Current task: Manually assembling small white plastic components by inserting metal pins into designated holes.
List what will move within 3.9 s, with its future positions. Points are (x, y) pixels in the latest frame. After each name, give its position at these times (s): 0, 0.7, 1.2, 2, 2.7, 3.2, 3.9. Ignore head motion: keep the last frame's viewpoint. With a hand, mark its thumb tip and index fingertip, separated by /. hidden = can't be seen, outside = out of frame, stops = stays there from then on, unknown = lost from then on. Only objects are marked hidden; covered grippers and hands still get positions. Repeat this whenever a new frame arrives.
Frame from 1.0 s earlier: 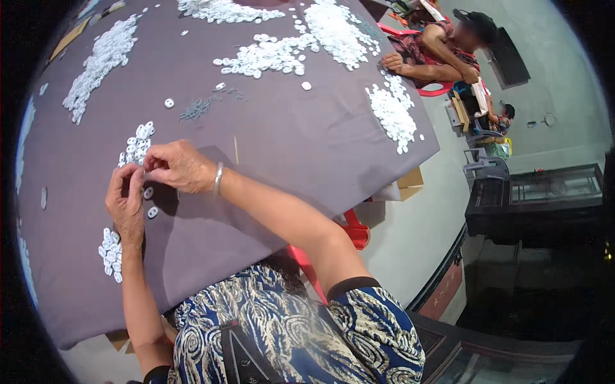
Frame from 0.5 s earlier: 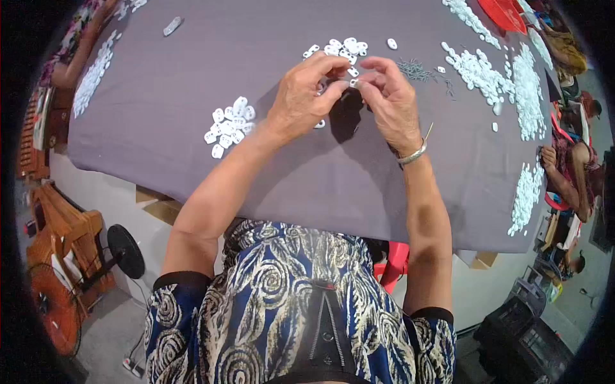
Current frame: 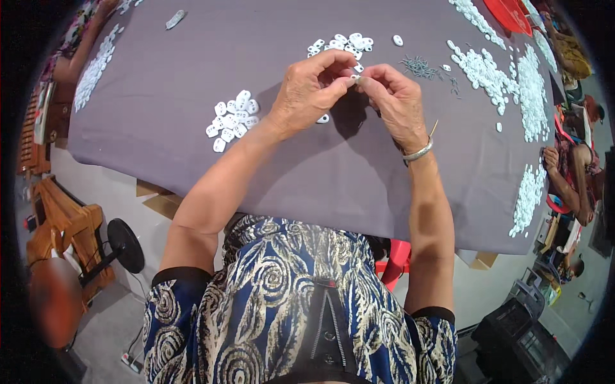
white oval two-hole plastic piece: (355, 78) (346, 71) (354, 77) (362, 87) (363, 93) (363, 97) (343, 60)
small metal pin: hidden hidden hidden (371, 80) (365, 86) (361, 89) hidden
left hand: (348, 80)/(353, 64) (345, 74)/(349, 63) (348, 77)/(351, 66) (353, 85)/(357, 72) (356, 91)/(360, 76) (356, 93)/(357, 73) (340, 62)/(334, 46)
right hand: (363, 78)/(360, 79) (413, 71)/(411, 68) (408, 74)/(409, 69) (377, 78)/(372, 75) (370, 78)/(366, 83) (364, 83)/(367, 88) (364, 80)/(363, 78)

